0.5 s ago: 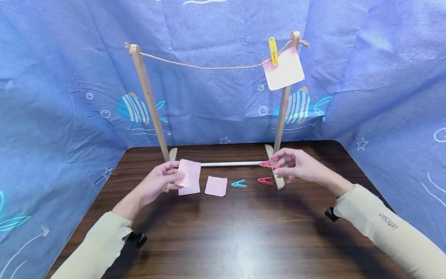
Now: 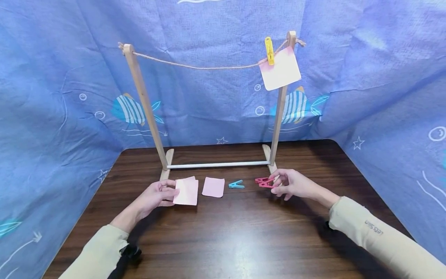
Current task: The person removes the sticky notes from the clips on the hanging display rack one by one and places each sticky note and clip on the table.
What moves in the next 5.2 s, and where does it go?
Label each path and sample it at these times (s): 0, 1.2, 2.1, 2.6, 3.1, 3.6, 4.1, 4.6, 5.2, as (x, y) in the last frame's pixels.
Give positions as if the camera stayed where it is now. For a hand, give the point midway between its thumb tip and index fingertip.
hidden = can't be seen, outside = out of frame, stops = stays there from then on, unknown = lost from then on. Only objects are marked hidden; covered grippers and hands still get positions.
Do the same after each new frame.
pink sticky note: (186, 192) (185, 208) stops
red clothespin: (268, 184) (265, 195) stops
left hand: (178, 190) (176, 204) (177, 204) (176, 204) (174, 199) (185, 177) (208, 152) (229, 116) (247, 83)
right hand: (272, 187) (270, 199) (270, 199) (270, 198) (273, 190) (276, 167) (272, 136) (285, 74) (283, 41)

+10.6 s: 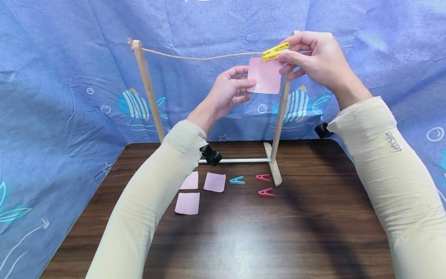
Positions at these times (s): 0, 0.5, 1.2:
pink sticky note: (264, 76) (263, 74) (249, 85)
yellow clothespin: (275, 52) (282, 44) (283, 58)
left hand: (255, 75) (255, 76) (242, 87)
right hand: (281, 51) (288, 43) (290, 59)

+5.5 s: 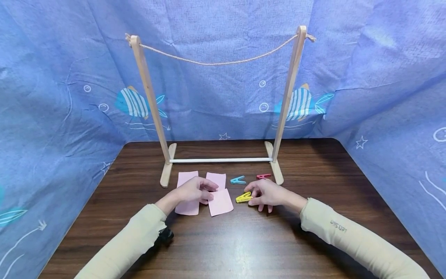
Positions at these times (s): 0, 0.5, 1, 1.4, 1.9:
left hand: (215, 194) (215, 192) (215, 190) (213, 184) (196, 170)
right hand: (247, 200) (246, 199) (248, 199) (252, 189) (278, 158)

